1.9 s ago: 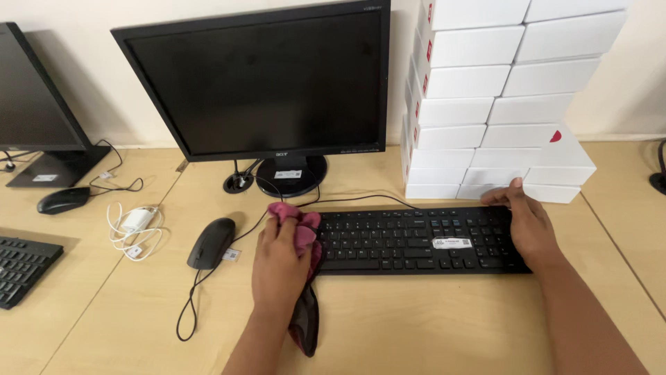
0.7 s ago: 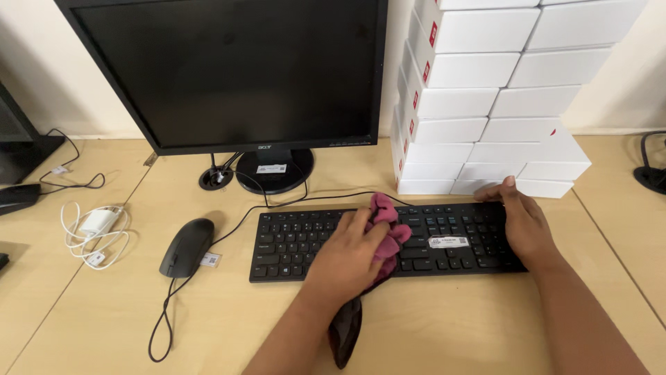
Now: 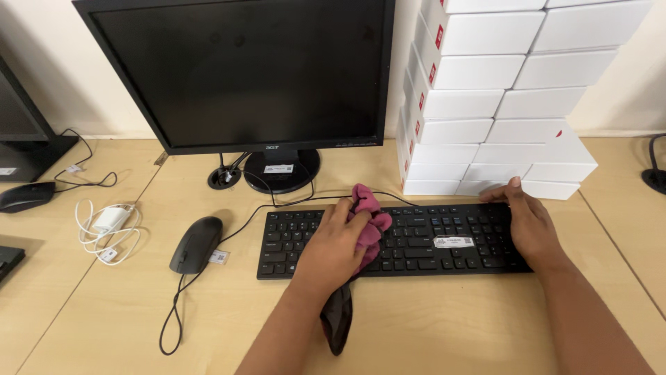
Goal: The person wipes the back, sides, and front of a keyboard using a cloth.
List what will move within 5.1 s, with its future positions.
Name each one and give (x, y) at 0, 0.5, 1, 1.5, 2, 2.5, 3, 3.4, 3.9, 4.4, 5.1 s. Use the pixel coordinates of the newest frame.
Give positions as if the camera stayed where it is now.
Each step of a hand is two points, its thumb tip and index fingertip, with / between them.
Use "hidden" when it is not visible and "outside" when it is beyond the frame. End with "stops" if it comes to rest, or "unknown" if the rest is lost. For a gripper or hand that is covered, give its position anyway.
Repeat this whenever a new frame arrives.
pink and dark grey cloth: (369, 235) (349, 231) (344, 230) (334, 230) (344, 227) (355, 231) (325, 221) (368, 232) (359, 232) (350, 229) (305, 214)
left hand: (363, 245)/(370, 213) (347, 235)/(348, 203) (341, 231)/(340, 201) (331, 226)/(328, 200) (341, 227)/(338, 202) (349, 239)/(353, 210) (316, 222)/(318, 193) (358, 237)/(369, 211) (351, 238)/(361, 212) (338, 226)/(351, 206) (298, 211)/(296, 183)

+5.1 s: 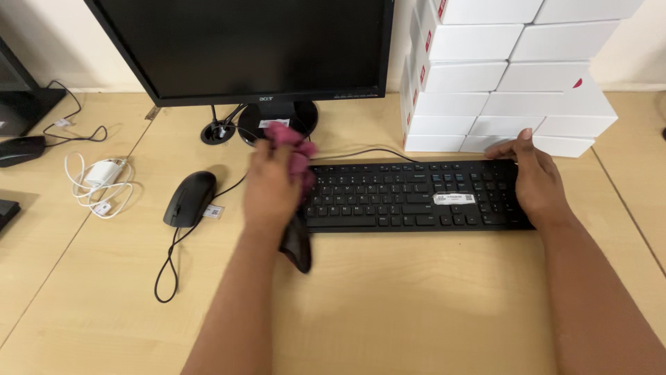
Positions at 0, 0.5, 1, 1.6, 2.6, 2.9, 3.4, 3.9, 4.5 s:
pink and dark grey cloth: (301, 175) (326, 181) (378, 196) (363, 192) (321, 179) (349, 183) (290, 174) (359, 179) (335, 172)
left hand: (293, 172)/(291, 143) (317, 182)/(322, 154) (373, 203)/(381, 175) (357, 198)/(364, 169) (321, 175)/(314, 150) (349, 188)/(350, 159) (287, 163)/(280, 139) (355, 188)/(359, 158) (334, 181)/(332, 155)

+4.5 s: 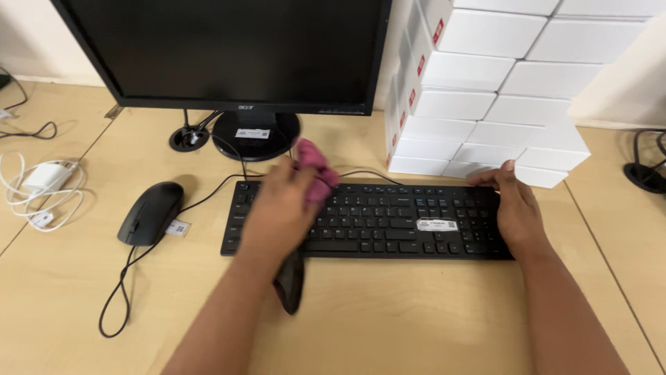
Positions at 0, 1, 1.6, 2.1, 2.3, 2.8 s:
pink and dark grey cloth: (318, 192) (311, 199) (277, 192) (363, 223) (330, 209) (345, 214)
left hand: (317, 201)/(316, 173) (306, 208)/(312, 174) (273, 194)/(273, 162) (355, 232)/(367, 202) (323, 206)/(331, 181) (342, 223)/(344, 192)
right hand: (511, 158)/(472, 184) (576, 164)/(502, 173) (563, 161)/(495, 177) (514, 163)/(472, 188) stops

